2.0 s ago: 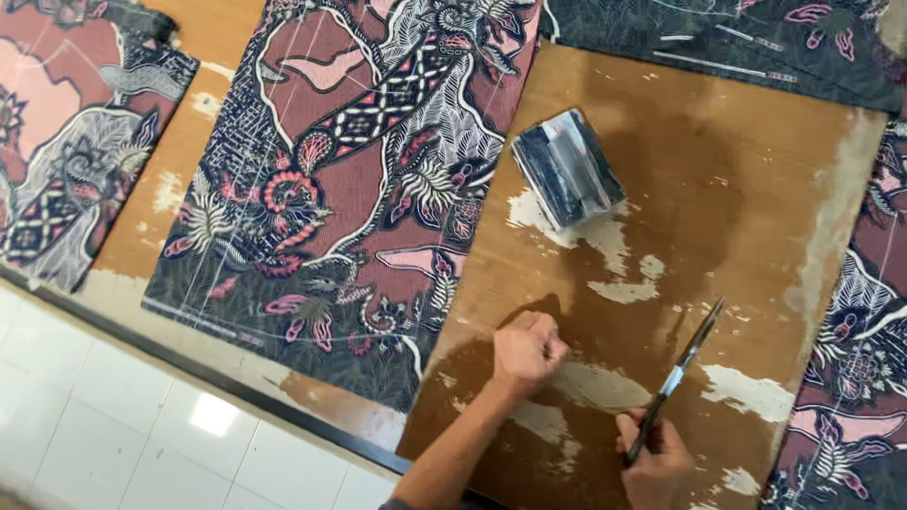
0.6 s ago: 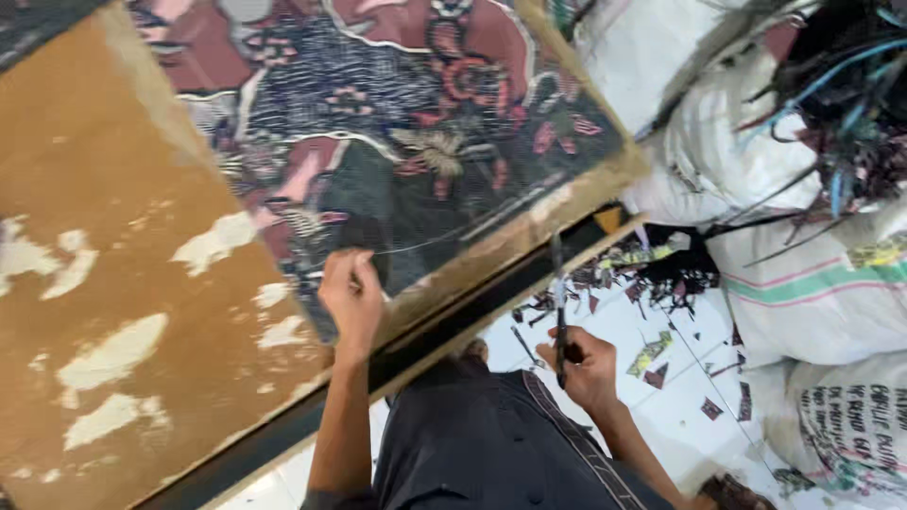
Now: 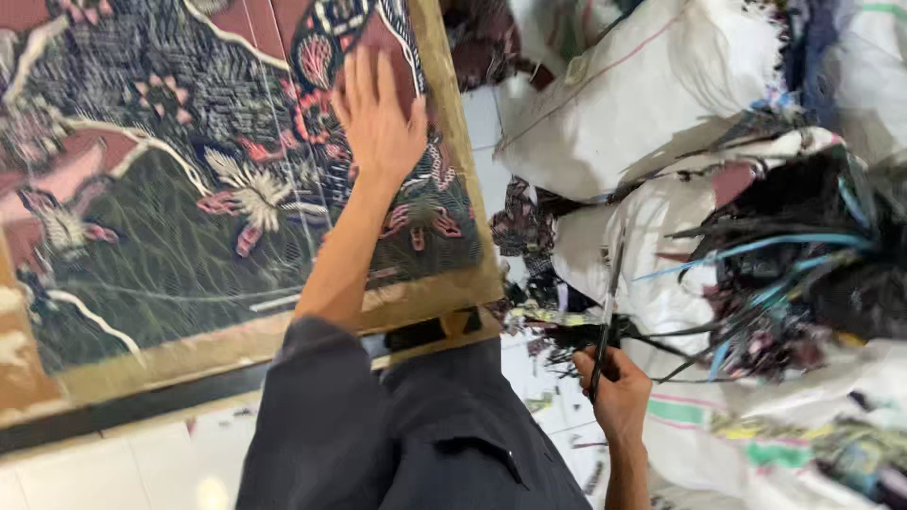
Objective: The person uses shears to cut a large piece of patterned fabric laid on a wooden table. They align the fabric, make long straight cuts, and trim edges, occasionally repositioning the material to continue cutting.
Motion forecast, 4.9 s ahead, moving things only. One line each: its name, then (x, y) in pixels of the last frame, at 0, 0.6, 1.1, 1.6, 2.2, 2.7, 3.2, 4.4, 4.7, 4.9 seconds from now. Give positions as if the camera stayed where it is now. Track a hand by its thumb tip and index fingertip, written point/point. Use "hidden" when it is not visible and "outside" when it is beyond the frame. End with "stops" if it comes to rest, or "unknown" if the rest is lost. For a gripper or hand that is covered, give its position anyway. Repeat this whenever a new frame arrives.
black-handled shears: (608, 312) (643, 149) (576, 27) outside outside outside outside outside outside outside
long batik fabric strip: (380, 113) (380, 113) (380, 113) (380, 113) (368, 9) (369, 6) outside outside stops
left hand: (416, 106)/(378, 62) (441, 90)/(399, 51) (438, 81)/(401, 48) outside outside outside outside outside stops
right hand: (579, 358)/(584, 358) (621, 186)/(624, 192) unknown

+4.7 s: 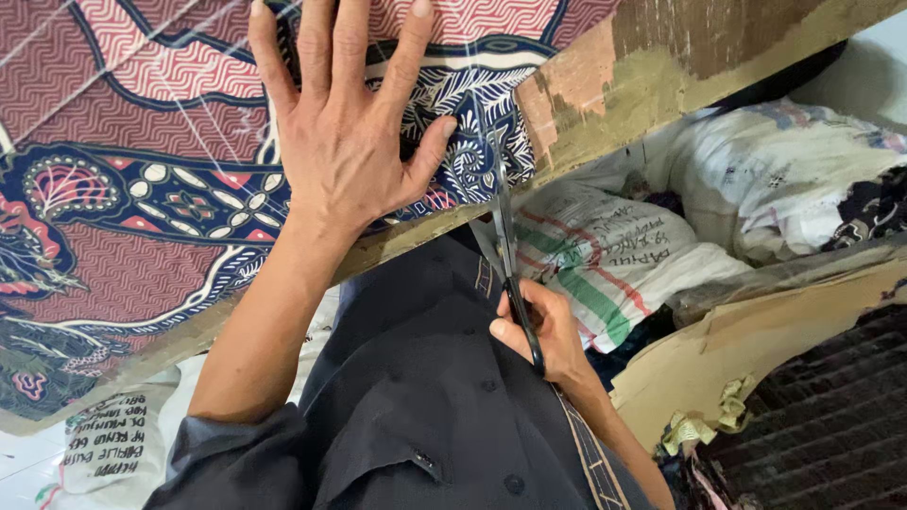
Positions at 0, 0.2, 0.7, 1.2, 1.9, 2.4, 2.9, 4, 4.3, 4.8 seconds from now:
black-handled shears: (507, 255) (510, 261) (508, 244) (509, 216) (523, 182) (550, 146) (541, 128) (529, 118) (524, 120) (697, 247)
long batik fabric strip: (191, 198) (191, 198) (191, 198) (191, 198) (191, 198) (191, 198) (191, 198) (230, 215) (228, 220) (197, 196)
left hand: (450, 120)/(424, 9) (450, 115)/(426, 3) (445, 107)/(425, 2) (440, 107)/(422, 2) (445, 108)/outside (445, 110)/outside (446, 109)/outside (449, 142)/(404, 19) (442, 140)/(396, 22) outside
right hand: (495, 330)/(505, 322) (499, 329)/(509, 329) (494, 308)/(509, 312) (491, 284)/(507, 289) (507, 257)/(526, 258) (554, 228)/(573, 221) (545, 213)/(565, 207) (539, 192)/(557, 195) (521, 207)/(545, 211) (647, 308)/(635, 301)

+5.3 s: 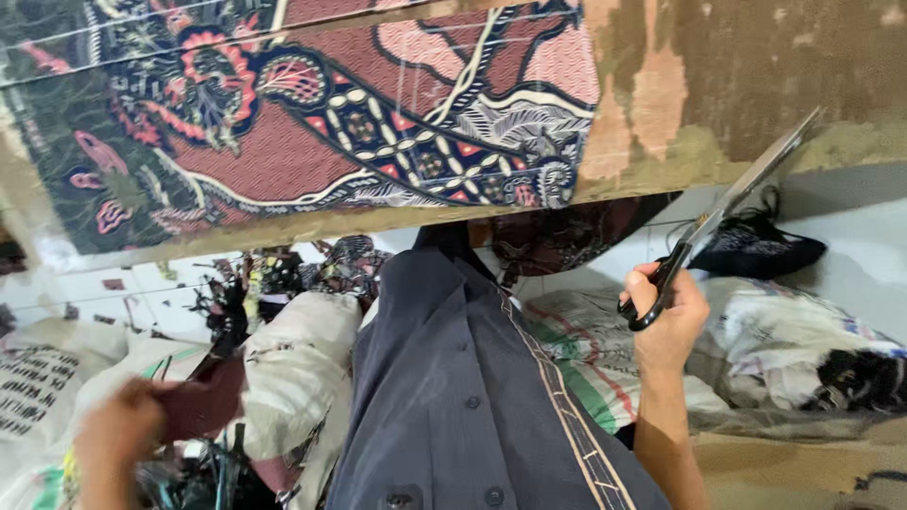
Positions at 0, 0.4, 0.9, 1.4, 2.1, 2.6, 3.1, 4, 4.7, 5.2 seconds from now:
black-handled shears: (701, 234) (516, 305) (487, 311) (465, 289) (459, 283) (460, 277) (458, 261) (449, 239) (434, 234) (394, 219)
long batik fabric strip: (312, 127) (312, 127) (328, 160) (319, 174) (310, 165) (310, 165) (310, 165) (310, 165) (302, 149) (284, 142)
left hand: (158, 381)/(162, 373) (371, 253)/(377, 232) (407, 202)/(411, 187) (370, 177)/(367, 137) (369, 176)/(365, 133) (360, 167)/(360, 124) (364, 163)/(357, 123) (365, 169)/(354, 125) (357, 145)/(349, 94) (352, 84)/(361, 43)
right hand: (635, 277)/(642, 273) (509, 374)/(514, 359) (485, 377)/(482, 368) (450, 339)/(462, 334) (448, 330)/(460, 334) (449, 330)/(462, 332) (446, 321)/(459, 323) (437, 295)/(449, 300) (421, 280)/(433, 287) (353, 263)/(366, 274)

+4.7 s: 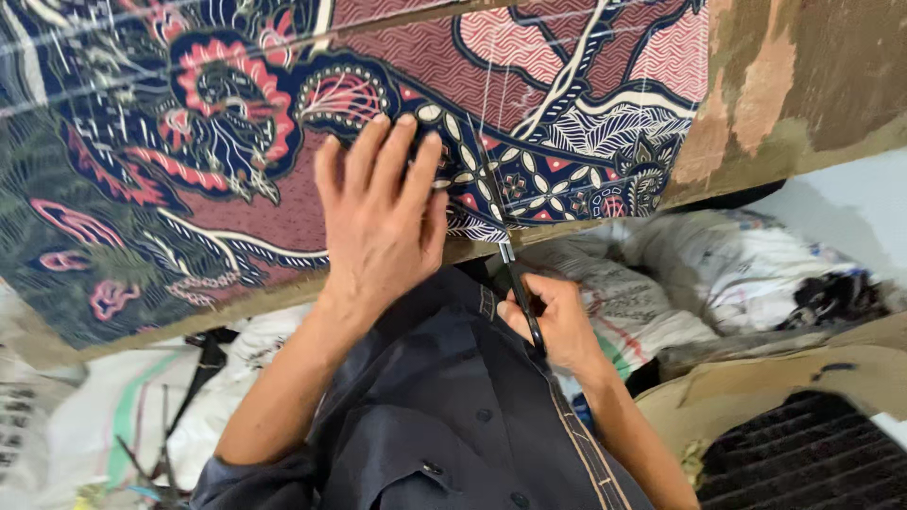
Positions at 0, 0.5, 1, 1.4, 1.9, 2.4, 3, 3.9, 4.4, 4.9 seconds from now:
black-handled shears: (506, 252) (463, 244) (458, 237) (459, 222) (464, 201) (468, 178) (465, 188) (611, 239) (755, 172) (906, 102)
long batik fabric strip: (333, 170) (308, 163) (293, 155) (286, 155) (285, 152) (272, 158) (208, 188) (143, 199) (167, 164) (212, 154)
left hand: (440, 180)/(431, 120) (419, 98)/(436, 45) (425, 99)/(442, 40) (426, 99)/(440, 38) (428, 102)/(439, 39) (426, 105)/(435, 44) (418, 131)/(428, 78) (162, 334)/(155, 322) (66, 261)/(3, 274) (156, 203)/(121, 192)
right hand: (502, 308)/(515, 312) (433, 306)/(443, 312) (426, 304)/(436, 314) (428, 284)/(439, 295) (432, 267)/(443, 282) (435, 250)/(443, 263) (433, 256)/(438, 268) (600, 333)/(588, 315) unknown

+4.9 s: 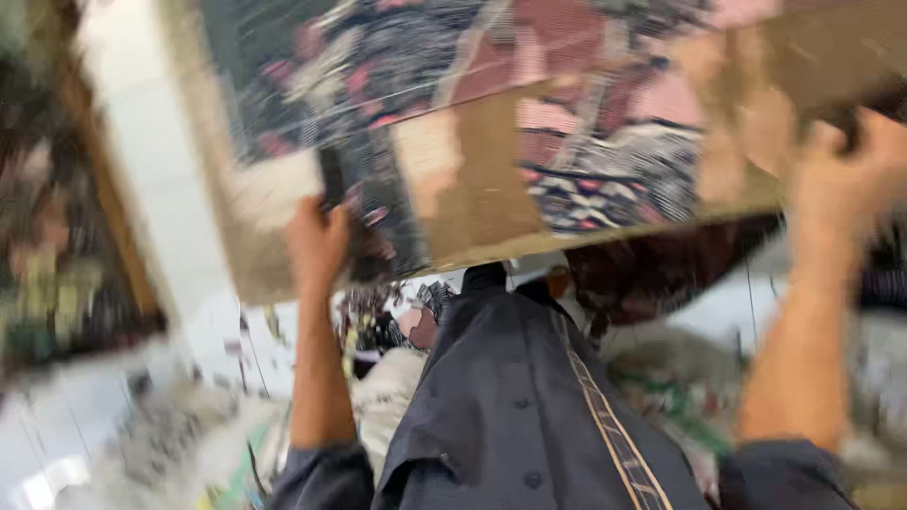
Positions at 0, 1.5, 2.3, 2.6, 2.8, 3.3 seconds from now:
black-handled shears: (857, 113) (882, 109) (826, 153) (731, 262) (600, 320) (499, 294)
pocket-shaped batik fabric piece: (612, 156) (612, 156) (620, 142) (609, 147) (603, 155) (577, 166)
left hand: (341, 206)/(326, 202) (611, 208)/(615, 203) (575, 142)/(597, 125) (541, 193)/(570, 180) (540, 198)/(568, 183) (538, 199)/(561, 186)
right hand: (833, 146)/(867, 132) (866, 129)/outside (819, 155)/(819, 149) (690, 308)/(677, 305) (585, 366)/(571, 354) (473, 337)/(458, 330)

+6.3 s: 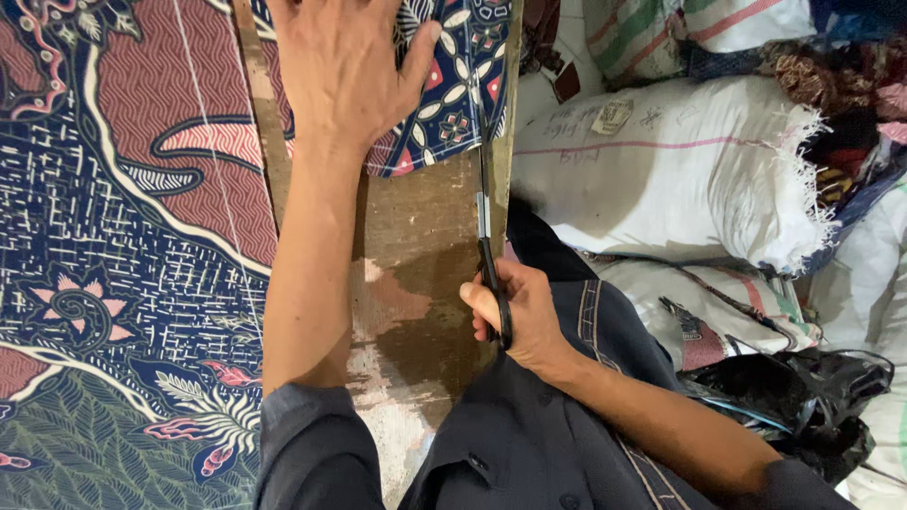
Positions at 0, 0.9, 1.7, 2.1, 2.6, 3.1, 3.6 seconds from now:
black-handled shears: (485, 227) (481, 175) (480, 125) (482, 112) (480, 86) (481, 61) (733, 158)
pocket-shaped batik fabric piece: (404, 78) (404, 78) (404, 78) (404, 78) (404, 78) (404, 78) outside
left hand: (414, 27)/outside (411, 24)/outside (422, 21)/outside (425, 25)/outside (424, 23)/outside (431, 22)/outside (428, 14)/outside
right hand: (467, 286)/(474, 295) (460, 241)/(469, 253) (457, 201)/(464, 213) (462, 191)/(469, 203) (460, 162)/(465, 174) (464, 138)/(471, 154) (683, 208)/(675, 219)

